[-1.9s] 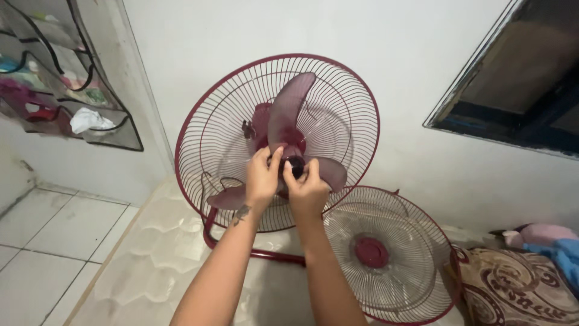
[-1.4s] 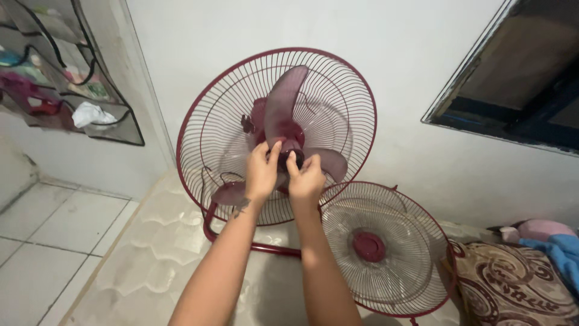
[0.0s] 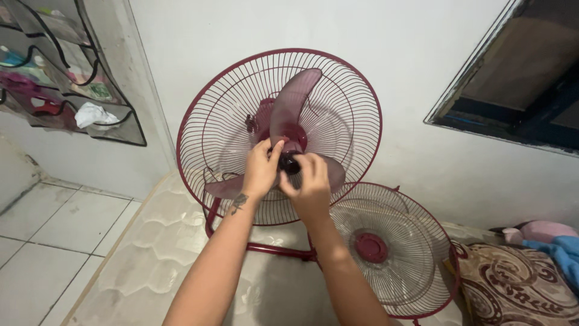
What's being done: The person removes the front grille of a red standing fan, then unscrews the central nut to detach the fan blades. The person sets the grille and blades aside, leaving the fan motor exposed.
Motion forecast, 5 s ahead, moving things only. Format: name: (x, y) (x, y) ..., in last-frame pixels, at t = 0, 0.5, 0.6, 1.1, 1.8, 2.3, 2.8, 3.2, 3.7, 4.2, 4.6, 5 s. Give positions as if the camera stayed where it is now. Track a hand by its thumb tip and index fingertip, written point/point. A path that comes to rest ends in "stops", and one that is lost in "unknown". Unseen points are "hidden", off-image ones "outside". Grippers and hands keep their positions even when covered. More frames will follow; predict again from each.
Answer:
right hand: (285, 173)/(297, 158) (290, 178)/(307, 162) (287, 178)/(300, 159) (290, 179)/(298, 157) (290, 181)/(303, 168) (288, 178)/(286, 160) (282, 172)/(299, 159) (304, 162)/(305, 170) (287, 181)/(292, 158) (287, 180)/(283, 161) (282, 163)/(302, 155) (298, 158)/(304, 156)

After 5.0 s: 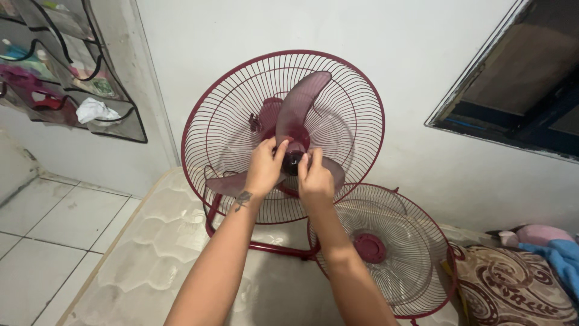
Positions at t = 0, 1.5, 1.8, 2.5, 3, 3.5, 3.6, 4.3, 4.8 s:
right hand: (303, 156)/(308, 154) (283, 169)/(300, 157) (291, 160)/(310, 153) (293, 159)/(309, 168) (286, 164)/(310, 152) (287, 159)/(313, 159) (291, 158)/(311, 163) (287, 170)/(303, 150) (292, 159)/(311, 163)

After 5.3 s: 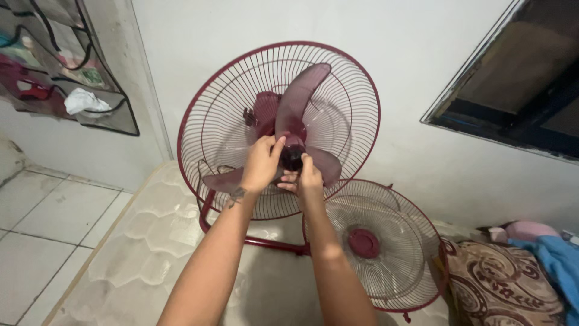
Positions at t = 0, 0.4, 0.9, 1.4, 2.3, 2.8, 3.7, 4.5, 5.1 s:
black blade cap nut: (292, 158) (290, 158) (295, 156) (295, 156) (292, 157) (292, 157) (292, 158) (292, 158) (282, 205)
right hand: (306, 155)/(293, 161) (279, 172)/(294, 151) (290, 151)/(307, 161) (285, 157)/(302, 168) (279, 164)/(305, 160) (277, 162)/(306, 157) (302, 171)/(301, 173) (296, 166)/(299, 167) (291, 170)/(300, 169)

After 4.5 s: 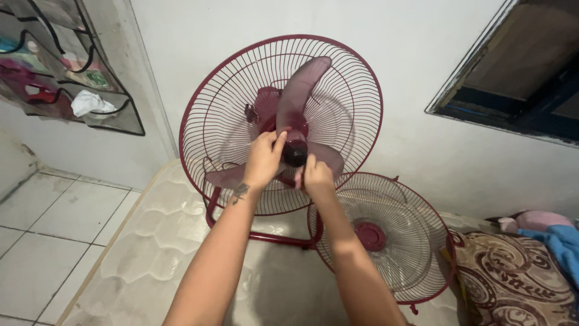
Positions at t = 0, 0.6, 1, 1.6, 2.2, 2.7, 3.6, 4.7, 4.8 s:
black blade cap nut: (295, 153) (286, 200) (286, 200) (257, 276) (344, 236) stops
left hand: (285, 134)/(287, 129) (285, 137)/(284, 135) (285, 136)/(285, 134) (282, 140)/(281, 137) (279, 141)/(279, 139) (280, 141)/(279, 142) (289, 156)/(283, 141) (288, 161)/(280, 135) (284, 160)/(277, 137)
right hand: (299, 161)/(302, 162) (294, 165)/(303, 164) (296, 194)/(299, 190) (256, 285)/(252, 262) (338, 243)/(348, 218) (331, 205)/(329, 193) (299, 157)/(300, 142) (298, 164)/(308, 149) (298, 168)/(321, 146)

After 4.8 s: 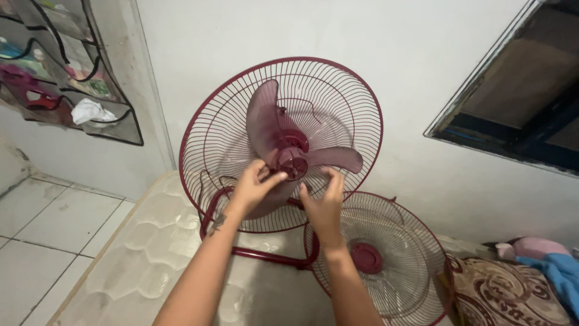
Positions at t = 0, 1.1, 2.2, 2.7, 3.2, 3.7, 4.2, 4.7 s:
translucent purple fan blades: (292, 163) (298, 178) (409, 203) (374, 260) (367, 260) (366, 258) (362, 256) (372, 247)
red fan body with rear grille: (285, 141) (280, 151) (286, 157) (284, 150) (282, 151) (285, 153) (283, 151) (281, 148)
left hand: (285, 177)/(278, 154) (228, 96)/(244, 68) (215, 155)/(183, 109) (201, 195)/(191, 172) (196, 190)/(190, 165) stops
right hand: (297, 186)/(321, 165) (283, 182)/(315, 157) (393, 198)/(417, 187) (366, 256)/(387, 243) (360, 257)/(380, 246) (357, 251)/(372, 236) (352, 241)/(362, 239) (282, 177)/(298, 150)

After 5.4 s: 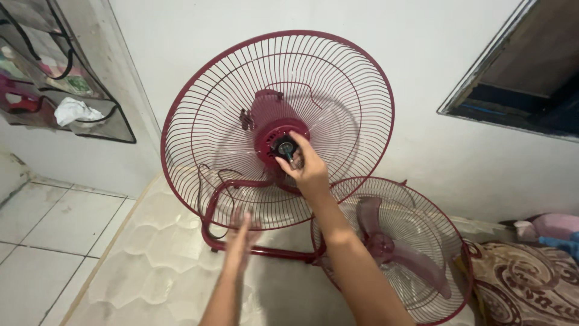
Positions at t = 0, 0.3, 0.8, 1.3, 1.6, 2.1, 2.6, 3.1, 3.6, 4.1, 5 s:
left hand: (246, 217)/(240, 208) (255, 211)/(267, 207) (254, 215)/(266, 211) stops
right hand: (279, 160)/(294, 134) (282, 158)/(290, 130) (287, 156)/(288, 126) (290, 156)/(288, 126) (286, 159)/(287, 129) (279, 152)/(290, 129) (274, 146)/(294, 134) (283, 153)/(300, 124) (286, 156)/(271, 133) (275, 155)/(285, 122) (286, 156)/(282, 128)

